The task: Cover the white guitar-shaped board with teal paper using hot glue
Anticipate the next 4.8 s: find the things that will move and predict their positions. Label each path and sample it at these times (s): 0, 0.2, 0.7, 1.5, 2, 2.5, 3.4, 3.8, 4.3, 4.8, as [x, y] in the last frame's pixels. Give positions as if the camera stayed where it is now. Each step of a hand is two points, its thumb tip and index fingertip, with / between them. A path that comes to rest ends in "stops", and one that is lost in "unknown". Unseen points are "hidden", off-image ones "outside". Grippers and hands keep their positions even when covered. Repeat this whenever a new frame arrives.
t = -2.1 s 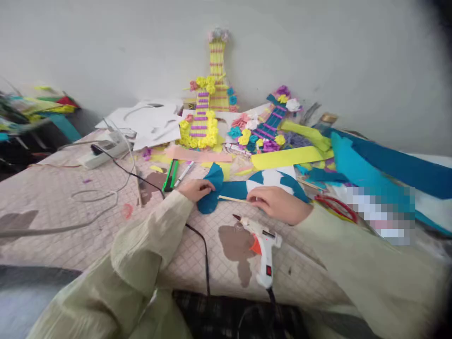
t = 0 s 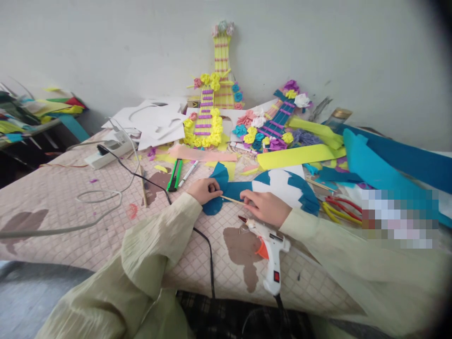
teal paper-covered guitar-shaped board: [254, 188] [255, 189] [255, 189] [254, 188] [254, 190] [256, 191] [259, 194] [261, 186] [255, 144] [246, 151]
white hot glue gun: [271, 246] [271, 246] [271, 246] [271, 246] [271, 246] [271, 246] [329, 250] [352, 234] [309, 169] [311, 167]
thin wooden stick: [236, 202] [235, 200] [237, 200] [239, 193] [319, 212] [370, 253] [370, 253] hidden hidden hidden
left hand: [223, 193]/[218, 192] [223, 192]/[218, 191] [224, 191]/[217, 191] [220, 192]/[222, 187] [218, 187]/[220, 185] [212, 182]/[212, 180] [215, 190]/[211, 181] [214, 178]/[213, 169] [243, 172]/[233, 161] [234, 173]/[230, 167]
right hand: [246, 206]/[239, 201] [247, 206]/[237, 203] [247, 203]/[238, 203] [252, 198]/[241, 196] [316, 218]/[312, 218] [385, 286]/[372, 274] [317, 266]/[314, 275] [336, 247]/[331, 257] [284, 180]/[288, 170] [284, 178]/[286, 168]

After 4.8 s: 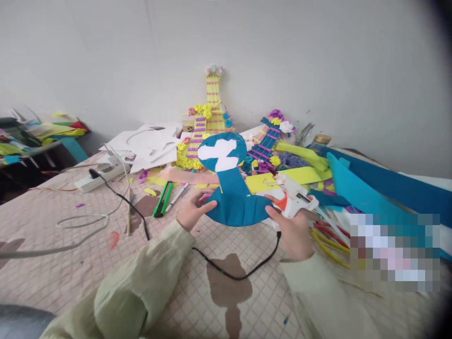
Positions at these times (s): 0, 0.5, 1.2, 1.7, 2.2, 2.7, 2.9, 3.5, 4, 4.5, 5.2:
teal paper-covered guitar-shaped board: [230, 179] [227, 189] [219, 200] [219, 200] [220, 198] [224, 196] [223, 196] [218, 194] [190, 178] [195, 180] [197, 181]
white hot glue gun: [293, 195] [286, 199] [273, 203] [270, 205] [268, 205] [268, 206] [268, 206] [268, 207] [270, 238] [253, 275] [253, 275]
left hand: [217, 202]/[214, 194] [214, 223]/[221, 195] [218, 215]/[222, 206] [223, 215]/[226, 206] [223, 213]/[225, 207] [218, 208]/[219, 198] [219, 209]/[219, 200] [220, 211]/[215, 194] [200, 191]/[198, 182] [210, 199]/[205, 185] [215, 203]/[207, 189]
right hand: [267, 206]/[270, 195] [264, 210]/[266, 199] [255, 218]/[255, 207] [253, 219]/[253, 209] [252, 220]/[253, 209] [252, 222]/[255, 208] [251, 221]/[255, 206] [252, 221]/[254, 209] [266, 239]/[269, 257] [247, 235]/[247, 236] [224, 211]/[232, 215]

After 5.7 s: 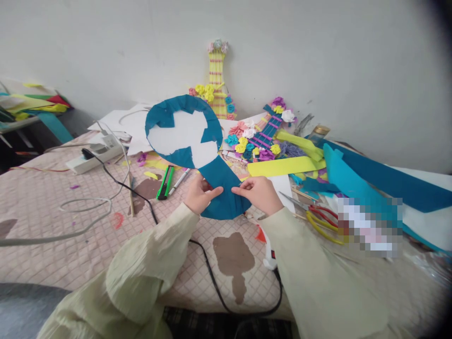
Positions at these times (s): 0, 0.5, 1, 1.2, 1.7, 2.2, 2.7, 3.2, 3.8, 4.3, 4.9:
teal paper-covered guitar-shaped board: [207, 162] [207, 163] [201, 167] [201, 167] [223, 194] stops
white hot glue gun: [268, 246] [268, 246] [268, 246] [271, 236] [343, 255] [309, 194] [271, 192] [268, 196] [277, 200] [271, 202] [272, 201]
left hand: [225, 187]/[216, 171] [226, 189]/[217, 172] [215, 181]/[208, 170] [213, 182]/[209, 172] [220, 204]/[220, 193] [217, 193]/[218, 193] [217, 209]/[218, 212] [213, 208]/[218, 208] [212, 226]/[217, 212] [213, 228]/[221, 213] [214, 217]/[220, 213]
right hand: [233, 189]/[239, 193] [233, 189]/[240, 194] [280, 233]/[291, 262] [262, 239]/[277, 261] [318, 267]/[315, 272] [288, 200]/[286, 197] [265, 203]/[261, 203] [261, 207]/[258, 208] [262, 207]/[258, 208] [258, 207]/[251, 207] [256, 206]/[254, 204]

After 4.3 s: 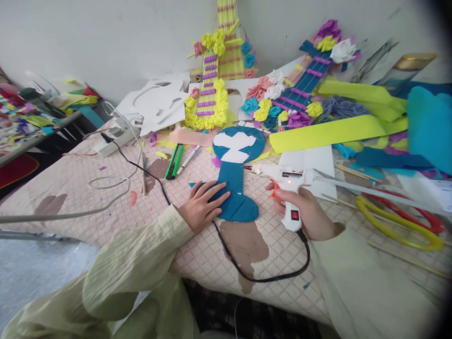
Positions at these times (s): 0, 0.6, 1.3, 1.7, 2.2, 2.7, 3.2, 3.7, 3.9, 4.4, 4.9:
white hot glue gun: [290, 184] [290, 183] [297, 184] [297, 186] [299, 186] [299, 188] [298, 189] [295, 189] [289, 190] [277, 198] [270, 200]
left hand: [220, 210]/[230, 195] [220, 199]/[230, 194] [222, 198]/[231, 191] [223, 199]/[229, 184] [223, 198]/[232, 194] [222, 203]/[230, 195] [220, 205]/[231, 195] [221, 204]/[220, 199] [224, 202]/[221, 198] [228, 197]/[223, 197] [225, 194]/[223, 197]
right hand: [275, 189]/[267, 189] [272, 188]/[270, 185] [274, 188]/[271, 187] [275, 189]/[270, 188] [275, 189]/[271, 187] [276, 190]/[271, 187] [275, 190]/[271, 187] [274, 190]/[270, 189] [271, 193]/[271, 195] [266, 205]/[267, 216] [261, 208]/[266, 220]

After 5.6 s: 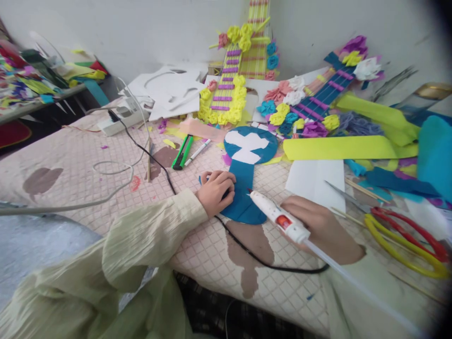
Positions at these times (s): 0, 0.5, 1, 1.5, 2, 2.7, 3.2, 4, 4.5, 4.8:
white hot glue gun: [282, 219] [276, 222] [269, 225] [276, 220] stops
right hand: [283, 219]/[282, 226] [276, 217]/[275, 221] [281, 217]/[280, 220] [296, 209]/[279, 208] [284, 207]/[281, 210] [282, 208]/[278, 212] [277, 208]/[279, 212] [276, 207]/[283, 213] stops

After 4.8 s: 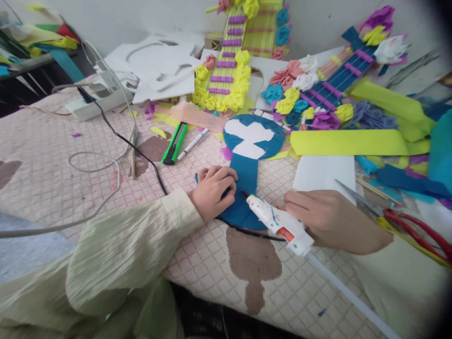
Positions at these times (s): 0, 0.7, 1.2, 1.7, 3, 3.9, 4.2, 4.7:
white hot glue gun: [282, 226] [280, 228] [279, 229] [312, 268] [344, 281] stops
thin wooden stick: hidden hidden hidden hidden [427, 285] [248, 187] [247, 191] [246, 187]
right hand: [285, 216]/[294, 221] [284, 218]/[294, 222] [289, 218]/[293, 222] [324, 250]/[301, 243] outside/[420, 284] [260, 184]/[256, 187] [259, 187]/[253, 190] [256, 185]/[248, 184]

